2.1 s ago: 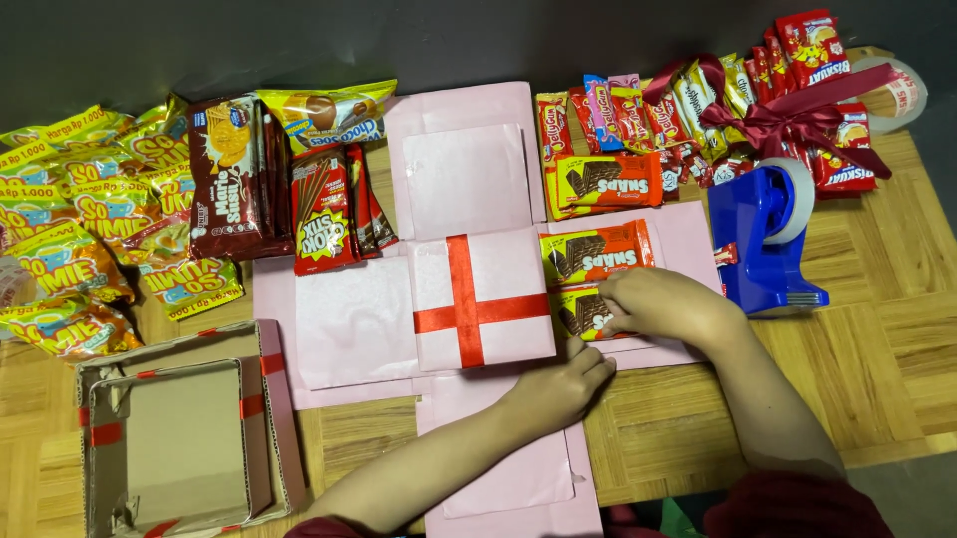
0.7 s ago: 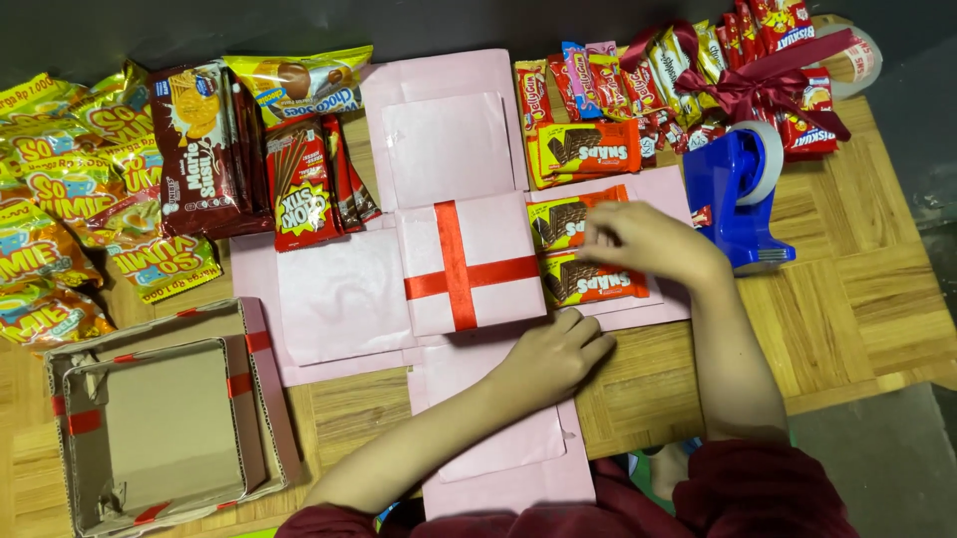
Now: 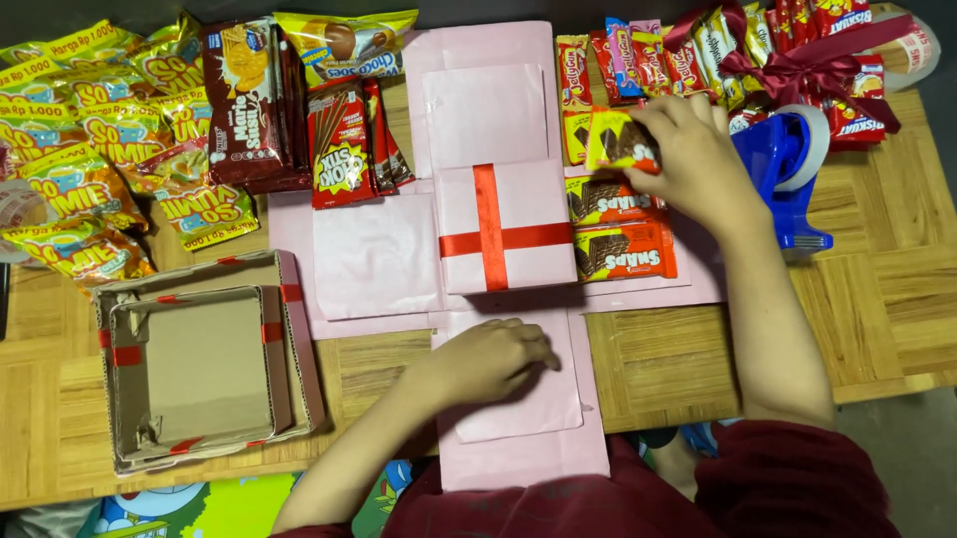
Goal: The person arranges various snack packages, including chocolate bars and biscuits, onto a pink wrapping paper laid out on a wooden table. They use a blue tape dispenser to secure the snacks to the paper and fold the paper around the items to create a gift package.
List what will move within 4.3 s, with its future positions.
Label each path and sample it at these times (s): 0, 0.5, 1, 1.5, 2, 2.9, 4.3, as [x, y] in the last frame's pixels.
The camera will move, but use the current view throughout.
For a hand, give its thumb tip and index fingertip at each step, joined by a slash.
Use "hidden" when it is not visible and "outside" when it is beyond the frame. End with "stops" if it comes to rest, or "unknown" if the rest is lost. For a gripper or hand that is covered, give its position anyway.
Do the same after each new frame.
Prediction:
orange and yellow Snaps wafer packet: [634, 142] [540, 367] [363, 271] [362, 278] [368, 286] stops
orange and yellow Snaps wafer packet: [577, 138] [577, 138] [577, 138] [577, 138] [577, 138] [616, 137] [545, 361]
left hand: [534, 366]/[551, 366] [384, 341]/[394, 334] [331, 324]/[333, 288] [357, 325]/[361, 280] [489, 349]/[478, 355] [639, 258]/[637, 215] [462, 353]/[459, 343]
right hand: [632, 170]/[636, 111] [557, 393]/[541, 339] [376, 290]/[357, 244] [425, 325]/[399, 297] [502, 339]/[527, 343] [621, 168]/[618, 122] [560, 375]/[554, 327]

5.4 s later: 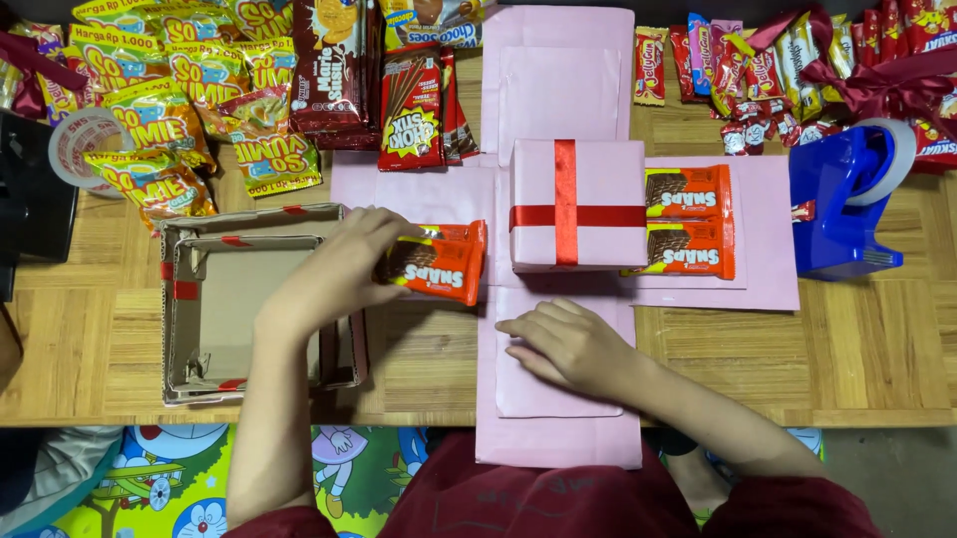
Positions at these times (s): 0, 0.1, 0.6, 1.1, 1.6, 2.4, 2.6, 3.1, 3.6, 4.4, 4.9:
orange and yellow Snaps wafer packet: [428, 266] [416, 240] [433, 200] [434, 189] [435, 189] [443, 191] stops
left hand: [404, 296]/[417, 235] [395, 270]/[403, 205] [425, 230]/[429, 191] [419, 218]/[427, 204] [425, 240]/[434, 205] [444, 314]/[444, 309] [523, 368]/[516, 361] [705, 353]/[696, 346] [704, 313]/[729, 313] [697, 315]/[720, 316] [696, 314]/[719, 315]
right hand: [509, 348]/[503, 327] [489, 348]/[484, 328] [451, 312]/[438, 282] [451, 308]/[438, 276] [450, 311]/[436, 276] [509, 339]/[535, 342] [552, 321]/[575, 331] [727, 241]/[728, 273] [861, 222]/[854, 231] [854, 270]/[857, 270] [845, 283]/[854, 276]

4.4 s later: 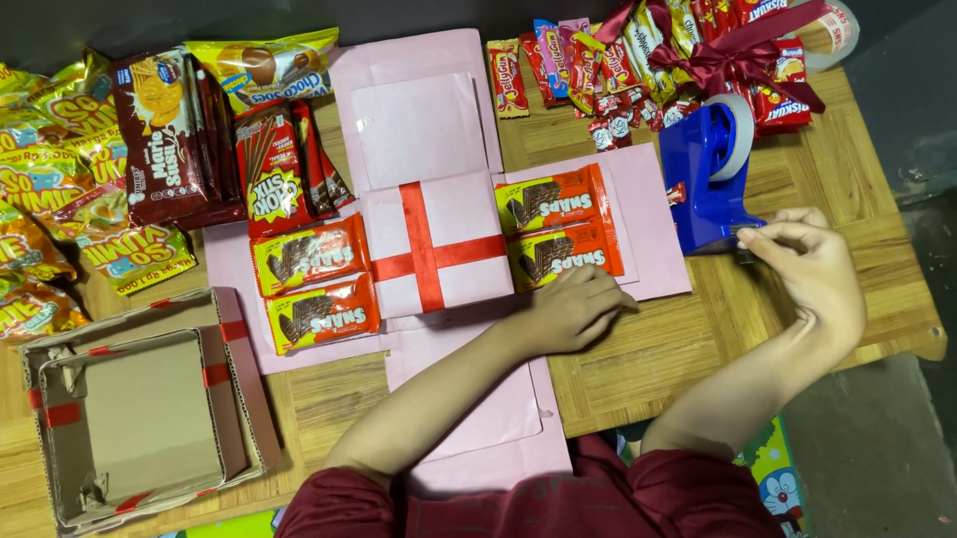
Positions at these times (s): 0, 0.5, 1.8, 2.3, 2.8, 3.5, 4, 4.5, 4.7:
left hand: [609, 308]/[630, 305] [609, 307]/[630, 304] [293, 248]/[308, 237] [330, 267]/[328, 243] [331, 268]/[327, 262] [329, 264]/[322, 251] [316, 246]/[310, 225] [315, 246]/[320, 217] [314, 245]/[320, 218]
right hand: [746, 234]/[751, 232] [742, 247]/[749, 239] [394, 399]/[367, 372] [354, 300]/[329, 265] [357, 298]/[334, 262] [352, 320]/[337, 311] [362, 313]/[334, 306] stops

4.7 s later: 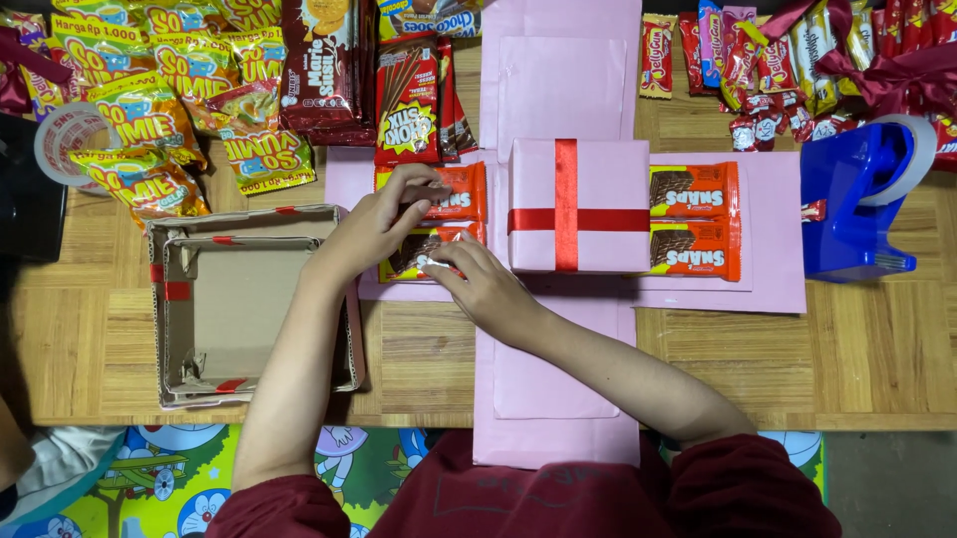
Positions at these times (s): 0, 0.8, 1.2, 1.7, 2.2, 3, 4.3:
left hand: [425, 202]/[437, 176] [426, 216]/[426, 210] [426, 216]/[424, 211] [429, 215]/[423, 211] [431, 217]/[418, 213] [442, 225]/[419, 210] [431, 210]/[414, 210]

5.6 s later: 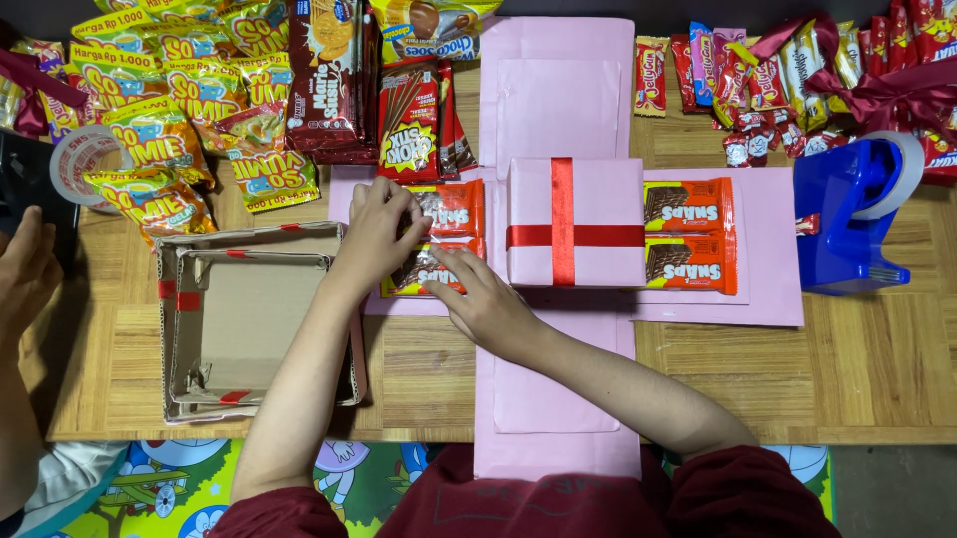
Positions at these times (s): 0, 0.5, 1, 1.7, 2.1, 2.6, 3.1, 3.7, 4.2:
left hand: [431, 223]/[413, 223] [430, 224]/[413, 223] [430, 220]/[412, 221] [520, 378]/[507, 363] [636, 390]/[621, 373] [723, 342]/[720, 331] [705, 326]/[720, 313] [701, 323]/[715, 313] [698, 324]/[712, 313]
right hand: [447, 293]/[429, 278] [449, 293]/[430, 280] [439, 310]/[421, 297] [556, 348]/[584, 353] [644, 302]/[664, 320] [936, 212]/[907, 241] [857, 245]/[865, 255] [867, 280]/[879, 282] [859, 291]/[867, 288]

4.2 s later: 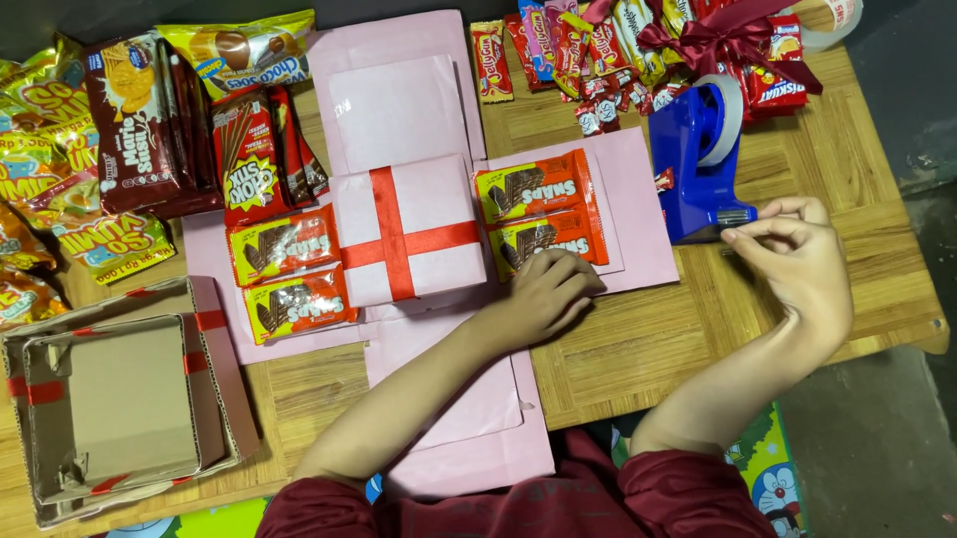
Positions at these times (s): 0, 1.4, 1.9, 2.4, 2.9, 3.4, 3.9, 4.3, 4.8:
left hand: [584, 300]/[596, 286] [292, 286]/[310, 272] [324, 312]/[331, 295] [325, 314]/[334, 288] [318, 316]/[325, 298] [300, 291]/[313, 270] [295, 301]/[317, 282] [276, 252]/[278, 247] [287, 259]/[266, 214]
right hand: [729, 236]/[737, 231] [395, 412]/[379, 405] [357, 369]/[321, 330] [369, 352]/[335, 313] [363, 329]/[336, 316] [362, 336]/[341, 333] [338, 328]/[336, 327] [329, 330]/[323, 334] [333, 337]/[316, 331]

